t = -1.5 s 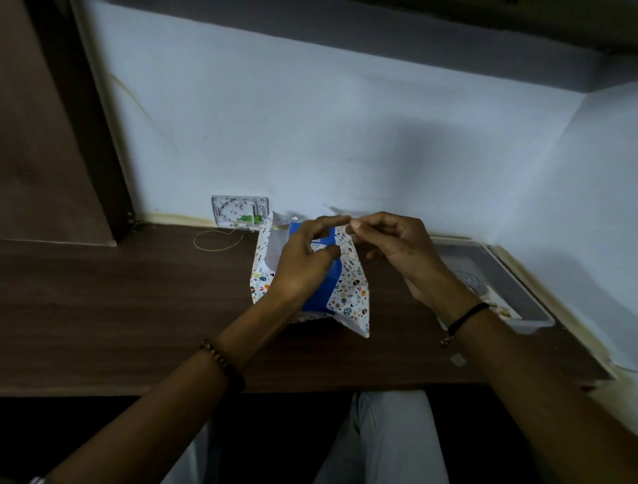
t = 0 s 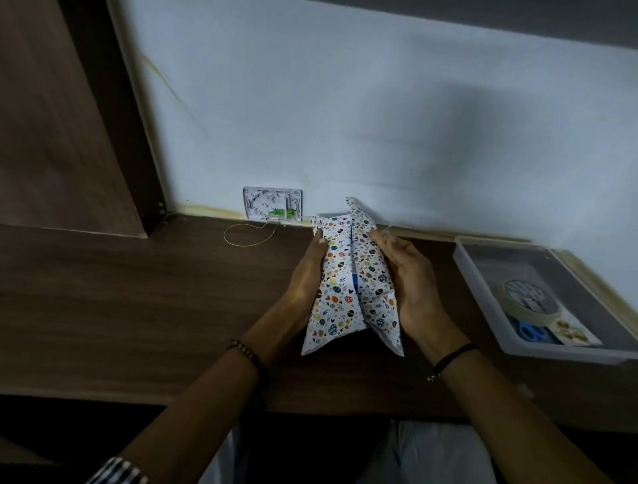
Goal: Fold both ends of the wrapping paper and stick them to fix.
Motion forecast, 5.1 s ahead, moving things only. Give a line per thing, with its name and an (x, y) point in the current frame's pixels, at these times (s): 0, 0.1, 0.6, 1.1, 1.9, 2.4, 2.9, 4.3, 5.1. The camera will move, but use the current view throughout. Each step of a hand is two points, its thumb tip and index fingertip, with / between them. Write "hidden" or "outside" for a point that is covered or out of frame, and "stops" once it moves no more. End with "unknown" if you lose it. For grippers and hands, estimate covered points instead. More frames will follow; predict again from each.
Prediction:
left hand: (326, 234)/(324, 226) (328, 233)/(322, 225) (339, 238)/(322, 218) (357, 233)/(323, 214) (344, 228)/(328, 214) (338, 232)/(327, 226) (338, 227)/(329, 224) (347, 223)/(334, 247) (353, 225)/(336, 251)
right hand: (378, 240)/(375, 241) (378, 242)/(373, 240) (374, 235)/(368, 236) (376, 236)/(371, 237) (373, 235)/(366, 238) (365, 234)/(361, 238) (365, 235)/(363, 240) (385, 239)/(377, 239) (381, 235)/(374, 237)

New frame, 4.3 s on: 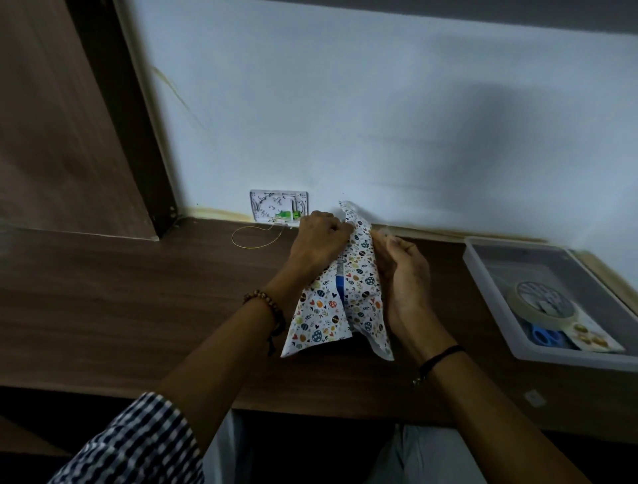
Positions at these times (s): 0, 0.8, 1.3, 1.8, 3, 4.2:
left hand: (349, 223)/(336, 248) (355, 226)/(339, 251) (313, 226)/(325, 218) (347, 216)/(352, 235) (354, 231)/(344, 250) (330, 242)/(332, 220)
right hand: (387, 239)/(379, 239) (383, 235)/(377, 237) (377, 236)/(379, 239) (380, 233)/(374, 234) (353, 242)/(375, 227) (354, 252)/(367, 218)

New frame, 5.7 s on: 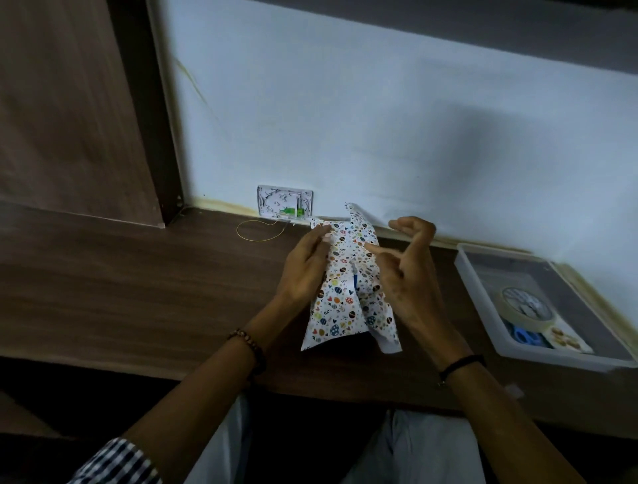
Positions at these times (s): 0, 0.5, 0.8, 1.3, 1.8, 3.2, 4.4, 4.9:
piece of clear tape: hidden (422, 272) (410, 262) (401, 262) (398, 268) hidden hidden hidden
left hand: (327, 238)/(328, 223) (334, 305)/(326, 268) (346, 300)/(350, 261) (356, 297)/(362, 254) (356, 295)/(357, 241) (346, 291)/(361, 243) (357, 301)/(358, 245) (351, 297)/(358, 244)
right hand: (385, 250)/(395, 223) (387, 295)/(422, 276) (366, 300)/(411, 268) (359, 305)/(403, 267) (348, 321)/(400, 272) (319, 365)/(350, 307) (363, 326)/(373, 287) (393, 373)/(396, 327)

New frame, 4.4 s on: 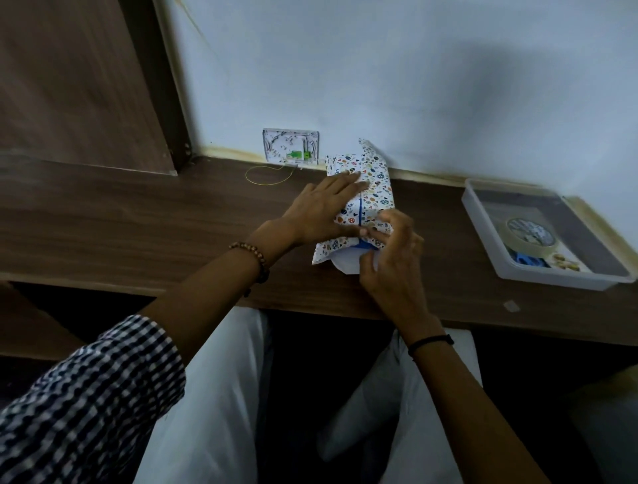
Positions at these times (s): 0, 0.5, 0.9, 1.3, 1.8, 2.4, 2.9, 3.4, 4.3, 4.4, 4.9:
piece of clear tape: hidden hidden hidden hidden hidden hidden hidden (418, 187) (403, 184) stops
left hand: (364, 230)/(365, 178) (359, 228)/(365, 178) (358, 228)/(364, 177) (355, 226)/(365, 178) (359, 226)/(366, 177) (351, 235)/(364, 182) (349, 232)/(365, 177) (374, 226)/(370, 172) (369, 217)/(371, 178) (369, 218)/(370, 180) (360, 227)/(372, 179)
right hand: (371, 252)/(379, 213) (398, 292)/(402, 247) (386, 278)/(373, 242) (387, 256)/(404, 222) (369, 232)/(374, 202) (359, 229)/(377, 192) (361, 229)/(394, 183) (382, 221)/(421, 195) (363, 223)/(409, 190) (362, 218)/(408, 187) (362, 227)/(405, 190)

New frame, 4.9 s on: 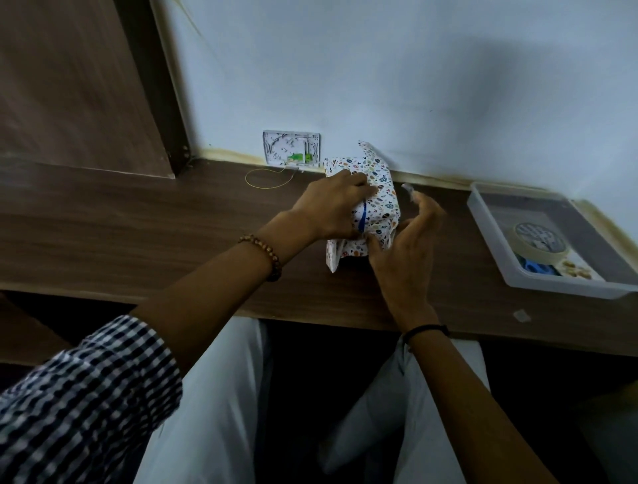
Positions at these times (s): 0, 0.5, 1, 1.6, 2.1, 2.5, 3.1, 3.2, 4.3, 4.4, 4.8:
piece of clear tape: (408, 188) (410, 187) (392, 206) hidden hidden hidden hidden hidden hidden hidden hidden
left hand: (364, 233)/(376, 183) (363, 229)/(375, 183) (361, 228)/(375, 184) (358, 224)/(375, 182) (356, 222)/(375, 181) (356, 226)/(376, 180) (356, 227)/(376, 182) (358, 225)/(376, 180) (362, 226)/(376, 181) stops
right hand: (366, 234)/(411, 195) (362, 230)/(413, 194) (357, 254)/(370, 244) (362, 240)/(374, 235) (363, 239)/(374, 232) (363, 239)/(371, 231) (366, 236)/(378, 227) (366, 235)/(378, 226) (370, 225)/(404, 210) stops

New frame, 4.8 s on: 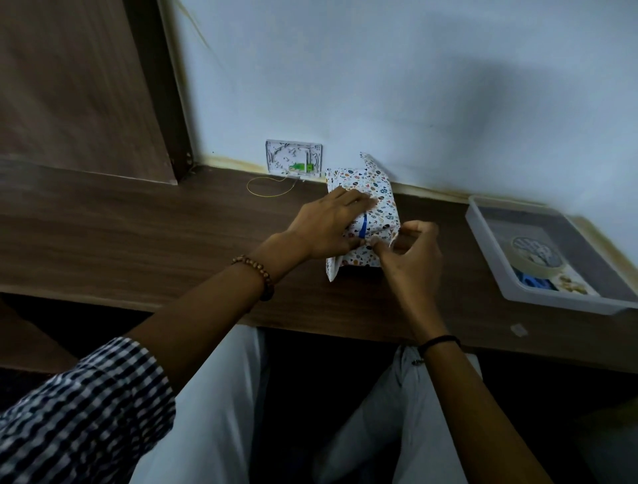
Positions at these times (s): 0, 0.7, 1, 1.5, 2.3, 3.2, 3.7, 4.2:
blue box in patterned wrapping paper: (362, 217) (363, 213) (361, 209) (351, 204) (365, 206) stops
left hand: (364, 236)/(377, 191) (347, 249)/(331, 237) (349, 249)/(334, 241) (346, 250)/(337, 232) (340, 237)/(333, 226) (356, 236)/(348, 226) (352, 253)/(342, 239) (351, 239)/(374, 178)
right hand: (372, 239)/(404, 221) (371, 256)/(386, 250) (365, 247)/(378, 240) (370, 235)/(398, 207) (356, 234)/(382, 211) stops

